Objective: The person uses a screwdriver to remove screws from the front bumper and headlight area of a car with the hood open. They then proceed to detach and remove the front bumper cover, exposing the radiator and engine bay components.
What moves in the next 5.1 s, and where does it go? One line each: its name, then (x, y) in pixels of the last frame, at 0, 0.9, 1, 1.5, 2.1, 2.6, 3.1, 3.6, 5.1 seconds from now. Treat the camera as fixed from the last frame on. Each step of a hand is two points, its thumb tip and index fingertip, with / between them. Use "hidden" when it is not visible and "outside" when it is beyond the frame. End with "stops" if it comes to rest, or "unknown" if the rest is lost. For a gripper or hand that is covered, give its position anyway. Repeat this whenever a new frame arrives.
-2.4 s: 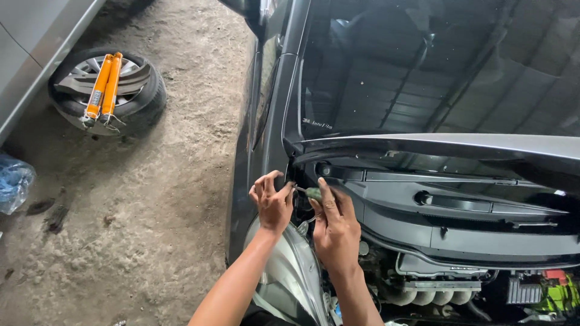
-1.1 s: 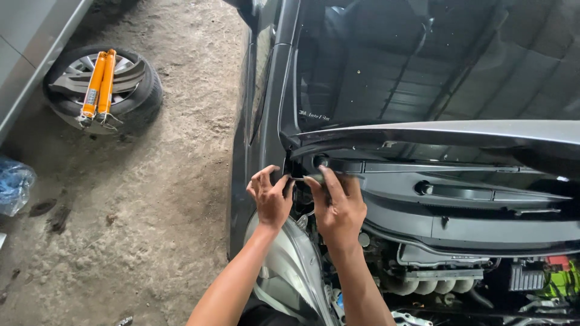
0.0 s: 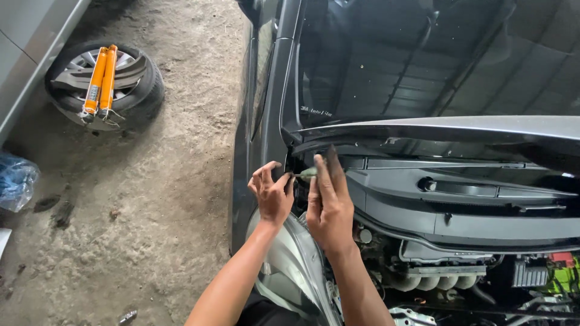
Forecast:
green-handled flathead screwdriver: (306, 174) (305, 176) (307, 173) (303, 176) (300, 185) (309, 175) (315, 206) outside (392, 249)
left hand: (292, 178)/(290, 178) (292, 179)/(290, 178) (292, 179)/(290, 178) (291, 179)/(290, 178) (291, 180)/(291, 179) (294, 181)/(293, 179) (297, 185)/(297, 180) (369, 318)/(368, 309) (375, 241)/(364, 241)
right hand: (310, 179)/(314, 158) (306, 180)/(313, 162) (313, 178)/(318, 157) (304, 180)/(311, 163) (301, 191)/(306, 170) (311, 181)/(317, 162) (311, 211)/(326, 210) outside (398, 252)/(409, 248)

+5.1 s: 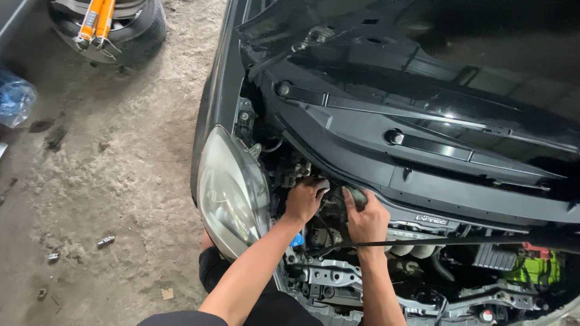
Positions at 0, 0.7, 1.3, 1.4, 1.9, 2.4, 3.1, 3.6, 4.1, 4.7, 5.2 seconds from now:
left hand: (330, 186)/(320, 187) (337, 178)/(332, 183) (330, 181)/(331, 179) (330, 182)/(330, 183) (332, 181)/(332, 181) (331, 182)/(331, 182) (330, 182)/(333, 178) (333, 182)/(334, 181) (330, 181)/(332, 179) (333, 183)/(337, 177) (328, 184)/(332, 180)
right hand: (342, 192)/(357, 191) (343, 192)/(362, 190) (342, 182)/(356, 186) (343, 186)/(355, 186) (353, 192)/(362, 190) (348, 188)/(367, 195) (354, 191)/(372, 199) (353, 192)/(372, 194) (352, 189)/(370, 199) (351, 198)/(372, 198) (352, 186)/(367, 197)

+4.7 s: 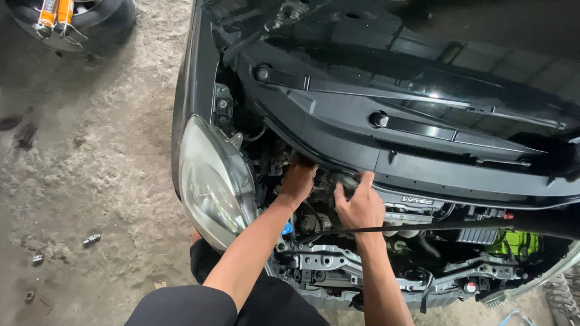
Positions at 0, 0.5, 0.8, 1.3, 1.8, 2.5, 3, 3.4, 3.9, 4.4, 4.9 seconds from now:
green-handled flathead screwdriver: (339, 177) (333, 173) (333, 174) (333, 175) (328, 222) (397, 299) (454, 273) (475, 206) (460, 192) stops
left hand: (318, 167)/(322, 161) (314, 169)/(318, 165) (313, 169)/(317, 163) (313, 168)/(318, 161) (305, 196)/(306, 188) (373, 297)/(389, 286) (418, 259)/(420, 256) (437, 198)/(438, 200) (416, 185)/(419, 186) (412, 185)/(420, 181) (430, 224)/(434, 213)
right hand: (336, 182)/(357, 180) (336, 169)/(352, 179) (335, 175)/(351, 180) (338, 175)/(351, 189) (335, 241)/(339, 228) (399, 307)/(404, 288) (472, 289)/(477, 270) (492, 216)/(502, 204) (482, 202)/(490, 196) (494, 203)/(494, 201) (458, 239)/(456, 235)

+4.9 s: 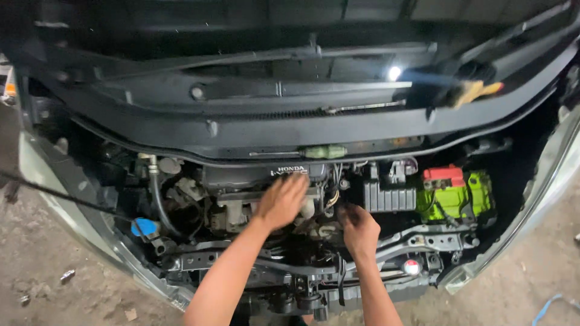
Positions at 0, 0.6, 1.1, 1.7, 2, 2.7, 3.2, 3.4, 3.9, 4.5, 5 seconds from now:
left hand: (303, 201)/(307, 187) (296, 196)/(303, 177) stops
right hand: (344, 212)/(347, 208) (333, 174)/(335, 174) (343, 172)/(343, 173) (340, 173)/(341, 173) (332, 185)/(339, 183) (327, 196)/(328, 194) (337, 200)/(340, 198) (331, 204)/(334, 210) (322, 200)/(324, 204) (332, 196)/(335, 202) (332, 201)/(332, 199)

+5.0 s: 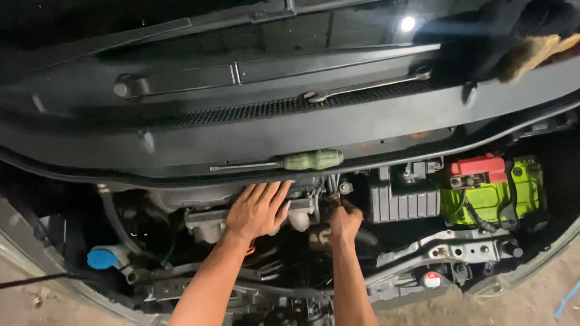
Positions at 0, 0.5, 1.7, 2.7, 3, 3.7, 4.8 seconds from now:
left hand: (285, 201)/(289, 178) (285, 199)/(289, 177) (290, 201)/(290, 177) (288, 200)/(292, 177) (325, 188)/(304, 172) stops
right hand: (334, 200)/(334, 195) (328, 218)/(329, 207) (356, 183)/(365, 157) (394, 162)/(399, 161) (398, 161)/(398, 160) (440, 149)/(443, 148) (471, 186)/(481, 179)

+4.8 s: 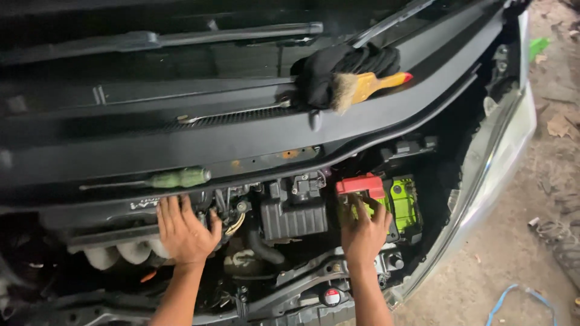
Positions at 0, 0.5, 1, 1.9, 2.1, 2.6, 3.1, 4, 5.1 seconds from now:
left hand: (209, 211)/(185, 196) (308, 217)/(302, 196) (319, 208)/(312, 181) (317, 208)/(310, 182) (319, 207)/(311, 181) (314, 211)/(309, 182) (313, 212)/(308, 182) (320, 208)/(313, 181) (322, 207)/(315, 180)
right hand: (348, 207)/(353, 200) (352, 208)/(351, 198) (350, 217)/(354, 216) (346, 218)/(337, 211) (335, 203)/(328, 192) (330, 179)/(337, 178) (333, 180)/(336, 180) (412, 135)/(408, 134) (410, 136)/(407, 138)

